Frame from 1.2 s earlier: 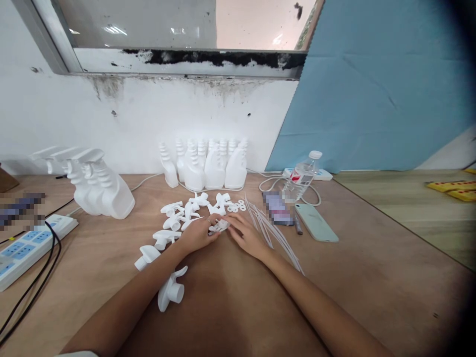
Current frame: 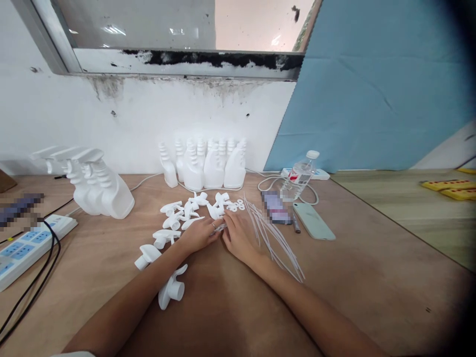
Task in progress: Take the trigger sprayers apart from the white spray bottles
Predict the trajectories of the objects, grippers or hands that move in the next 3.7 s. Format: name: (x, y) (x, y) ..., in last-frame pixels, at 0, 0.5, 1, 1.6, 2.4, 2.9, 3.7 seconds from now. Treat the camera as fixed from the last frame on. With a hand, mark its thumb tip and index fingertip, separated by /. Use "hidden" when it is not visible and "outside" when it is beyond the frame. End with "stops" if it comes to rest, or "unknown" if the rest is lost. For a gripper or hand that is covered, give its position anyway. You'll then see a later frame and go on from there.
thin translucent dip tube: hidden hidden hidden hidden (259, 207) (250, 214) (233, 197)
right hand: (226, 231)/(219, 219) (230, 230)/(219, 219) (253, 218)/(252, 220) (255, 222)/(256, 225) (256, 206)/(254, 204) (234, 220)/(228, 220) (229, 224)/(229, 231)

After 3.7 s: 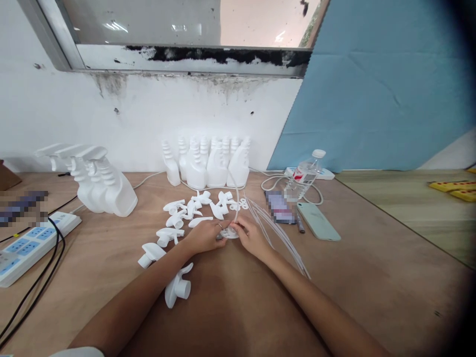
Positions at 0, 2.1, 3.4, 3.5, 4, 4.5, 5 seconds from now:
white trigger sprayer: (228, 233) (233, 229) (236, 245) (237, 245) (279, 204) (274, 173) (248, 181)
white plastic spray bottle: (172, 167) hidden (173, 165) (173, 165) (201, 193) (241, 228) (233, 229)
thin translucent dip tube: (237, 196) (238, 206) (227, 206) (227, 206) (245, 206) hidden hidden
right hand: (233, 223)/(234, 231) (242, 237)/(231, 218) (245, 249)/(231, 233) (245, 250)/(231, 235) (276, 215)/(260, 207) (277, 181)/(270, 179) (253, 187)/(234, 194)

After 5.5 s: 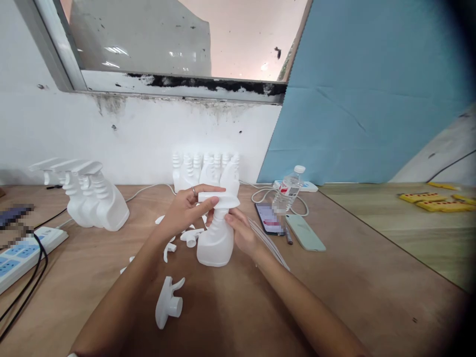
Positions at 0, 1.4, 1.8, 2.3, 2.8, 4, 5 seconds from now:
white trigger sprayer: (220, 200) (221, 203) (223, 200) (228, 209) (226, 206) (106, 166) (98, 172)
white plastic spray bottle: (216, 242) (216, 245) (218, 244) (222, 250) (220, 252) (127, 207) (121, 211)
left hand: (219, 200)/(225, 192) (219, 203)/(225, 195) (221, 210)/(222, 199) (218, 257)/(212, 247) (218, 255)/(211, 249) (135, 210)/(119, 209) (128, 219)/(114, 234)
right hand: (225, 215)/(217, 212) (224, 217)/(218, 219) (219, 216)/(217, 208) (220, 234)/(216, 224) (218, 234)/(216, 223) (234, 214)/(226, 203) (232, 228)/(223, 225)

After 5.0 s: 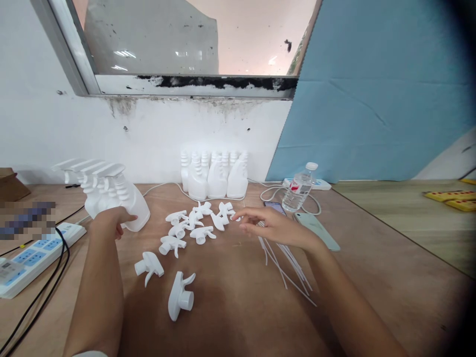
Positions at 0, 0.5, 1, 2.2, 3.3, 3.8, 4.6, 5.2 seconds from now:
white trigger sprayer: (179, 296) (179, 296) (207, 304) (223, 242) stops
left hand: (140, 216)/(127, 230) (182, 290)/(178, 269) (219, 317)/(219, 288) (226, 248)/(225, 239) (225, 248)/(225, 247) (224, 249)/(227, 245) (222, 247)/(223, 239) (222, 247)/(225, 241)
right hand: (242, 225)/(233, 222) (246, 225)/(239, 222) (238, 231)/(231, 223) (234, 243)/(225, 239) (229, 246)/(224, 245) (228, 247)/(225, 241) (234, 245)/(227, 229) (259, 233)/(260, 237)

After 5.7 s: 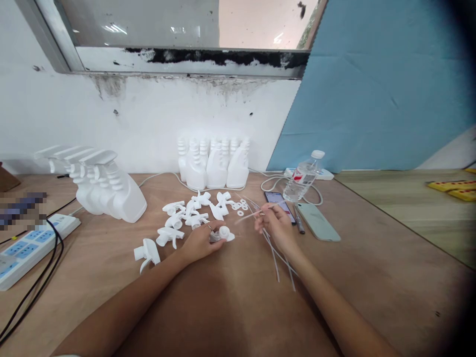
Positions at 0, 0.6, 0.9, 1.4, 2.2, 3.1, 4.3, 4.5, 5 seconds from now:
white trigger sprayer: (224, 234) (225, 237) (230, 243) (232, 244) (225, 236) (230, 241) (276, 268) (430, 184) outside
white plastic spray bottle: (196, 170) (196, 170) (196, 170) (196, 170) (196, 170) (198, 169) (191, 180) (201, 190) (208, 227)
thin translucent dip tube: (256, 213) (256, 215) (261, 204) (257, 218) (223, 205) (230, 206) (227, 232) (292, 196) (320, 157)
left hand: (223, 240)/(225, 225) (226, 243)/(229, 230) (230, 249)/(234, 237) (233, 252)/(236, 239) (226, 235)/(224, 224) (205, 170)/(186, 157) (190, 185)/(190, 169) (198, 196)/(203, 175) (210, 228)/(231, 213)
right hand: (263, 208)/(264, 211) (254, 216)/(253, 217) (241, 225)/(242, 224) (238, 236)/(237, 241) (232, 242)/(227, 225) (238, 246)/(230, 230) (294, 278)/(278, 246) (447, 206)/(370, 200) outside/(452, 143)

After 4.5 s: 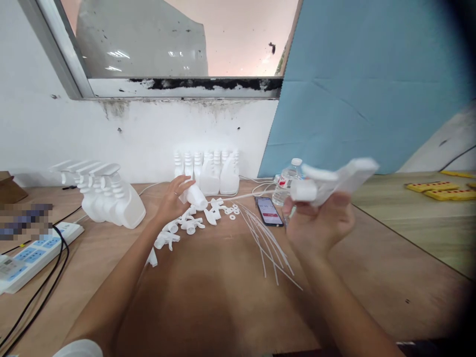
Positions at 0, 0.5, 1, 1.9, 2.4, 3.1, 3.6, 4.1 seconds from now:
white trigger sprayer: (333, 181) (359, 133) (359, 143) (210, 189) (200, 191) (194, 193) stops
white plastic spray bottle: (193, 194) (196, 223) (207, 224) (209, 227) (194, 225) stops
thin translucent dip tube: (257, 194) (272, 165) (284, 187) hidden hidden hidden hidden hidden
left hand: (191, 200)/(194, 182) (199, 226)/(217, 213) (205, 234)/(220, 222) (211, 230)/(222, 218) (195, 195)/(198, 183) (187, 195)/(191, 188) stops
right hand: (338, 195)/(307, 195) (378, 140)/(344, 155) (355, 143)/(353, 168) (211, 191)/(211, 192) (203, 197)/(201, 194) (195, 207)/(194, 196) (196, 206)/(194, 196) (193, 207)/(198, 187)

